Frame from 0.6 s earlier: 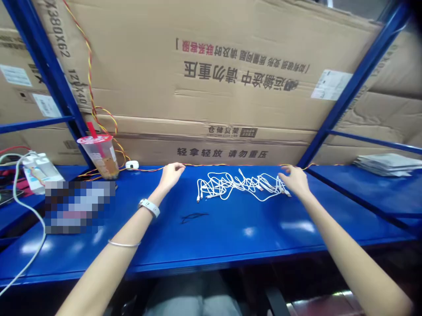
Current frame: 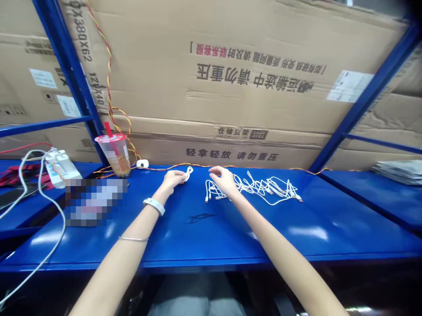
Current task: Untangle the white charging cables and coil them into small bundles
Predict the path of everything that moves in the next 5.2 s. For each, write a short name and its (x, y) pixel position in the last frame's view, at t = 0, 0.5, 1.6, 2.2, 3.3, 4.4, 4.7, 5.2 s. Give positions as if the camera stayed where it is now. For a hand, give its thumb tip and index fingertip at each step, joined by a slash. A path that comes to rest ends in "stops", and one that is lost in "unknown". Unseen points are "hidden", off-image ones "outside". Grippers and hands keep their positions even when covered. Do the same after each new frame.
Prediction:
white charging cable: (187, 174) (207, 174) (173, 159) (187, 167) (197, 189) (207, 177) (210, 176) (215, 176)
left hand: (188, 176)/(188, 175) (206, 181)/(206, 172) (187, 159)/(181, 163) (198, 169)/(199, 172) (198, 201)/(194, 201) (206, 173)/(211, 175) (208, 174)/(212, 175) (201, 171)/(204, 173)
right hand: (211, 174)/(208, 173) (206, 174)/(204, 176) (214, 176)/(211, 180) (211, 172)/(208, 173) (209, 199)/(207, 201) (207, 176)/(205, 176) (212, 172)/(210, 173) (227, 168)/(227, 177)

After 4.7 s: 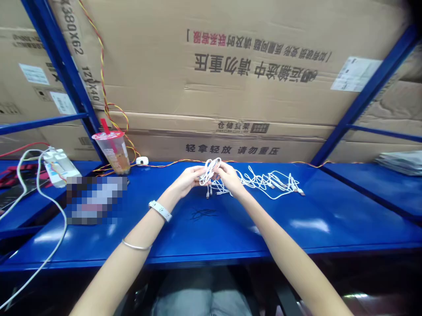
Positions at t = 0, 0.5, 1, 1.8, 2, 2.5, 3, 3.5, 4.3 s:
white charging cable: (210, 171) (216, 172) (252, 178) hidden hidden hidden hidden hidden hidden
tangled pile of white cables: (260, 182) (260, 182) (260, 182) (247, 181) (240, 178) (211, 173) stops
left hand: (209, 170)/(212, 170) (201, 167)/(205, 169) (193, 166)/(193, 168) (234, 194)/(224, 178) (225, 186)/(216, 175) (192, 179)/(184, 170) unknown
right hand: (212, 167)/(211, 168) (228, 164)/(228, 172) (327, 166)/(323, 171) (272, 185)/(271, 174) (263, 181)/(264, 172) (231, 174)/(235, 168) (225, 166)/(226, 161) (174, 205)/(173, 209) (205, 205)/(203, 207)

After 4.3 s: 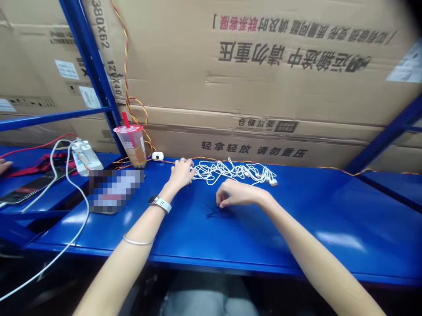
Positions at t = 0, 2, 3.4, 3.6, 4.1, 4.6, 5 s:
white charging cable: hidden (224, 166) (206, 166) (205, 166) (193, 160) (216, 169) (208, 167)
left hand: (195, 168)/(193, 166) (178, 168)/(182, 169) (215, 163)/(212, 166) (214, 164)/(212, 169) (202, 155)/(199, 160) (227, 171)/(224, 163) (216, 157)/(222, 160)
right hand: (221, 206)/(219, 208) (268, 167)/(268, 165) (211, 182)/(205, 184) (207, 186)/(201, 186) (229, 183)/(231, 185) (228, 168)/(232, 180) (218, 164)/(217, 173)

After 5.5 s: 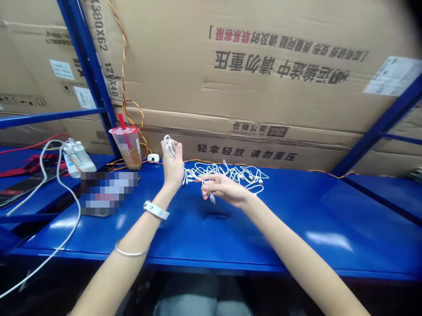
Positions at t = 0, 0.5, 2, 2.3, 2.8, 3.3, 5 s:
white charging cable: (171, 150) (206, 171) (209, 181) (213, 179) (213, 175) (214, 175) (203, 156)
right hand: (203, 187)/(196, 182) (214, 168)/(213, 170) (213, 176)/(210, 171) (218, 176)/(215, 174) (221, 174)/(215, 165) (223, 169)/(218, 171) (221, 202)/(221, 198)

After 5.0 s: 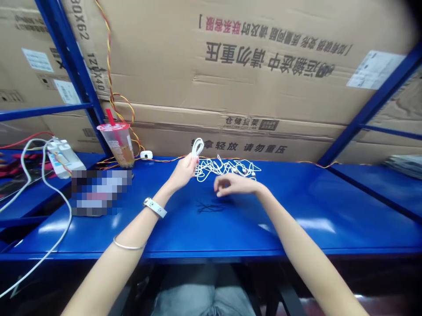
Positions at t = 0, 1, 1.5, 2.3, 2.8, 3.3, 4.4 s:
white charging cable: (196, 151) (199, 163) (211, 176) (227, 181) (214, 164) stops
left hand: (199, 156)/(198, 162) (203, 164)/(201, 170) unknown
right hand: (216, 195)/(216, 191) (221, 169)/(221, 172) (211, 178)/(212, 180) (219, 175)/(215, 177) (219, 172)/(218, 177) (215, 173)/(214, 181) (215, 177)/(215, 181)

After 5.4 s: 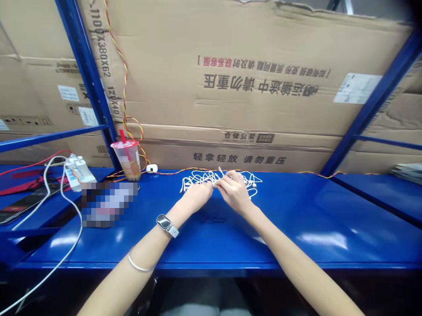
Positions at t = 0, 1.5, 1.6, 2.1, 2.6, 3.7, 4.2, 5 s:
white charging cable: (216, 181) (226, 189) (227, 188) (217, 176) (212, 186) (217, 181) (219, 181) (175, 172)
left hand: (211, 188)/(208, 189) (216, 191)/(223, 186) (217, 191)/(223, 184) (218, 179)/(215, 180) (218, 183)/(219, 185) (219, 181)/(221, 186) (220, 183)/(222, 190) (175, 174)/(174, 178)
right hand: (217, 184)/(216, 188) (220, 186)/(223, 186) (221, 182)/(222, 184) (218, 183)/(217, 182) (215, 183)/(213, 184) (219, 182)/(216, 181) (217, 184)/(216, 183) (235, 184)/(232, 181)

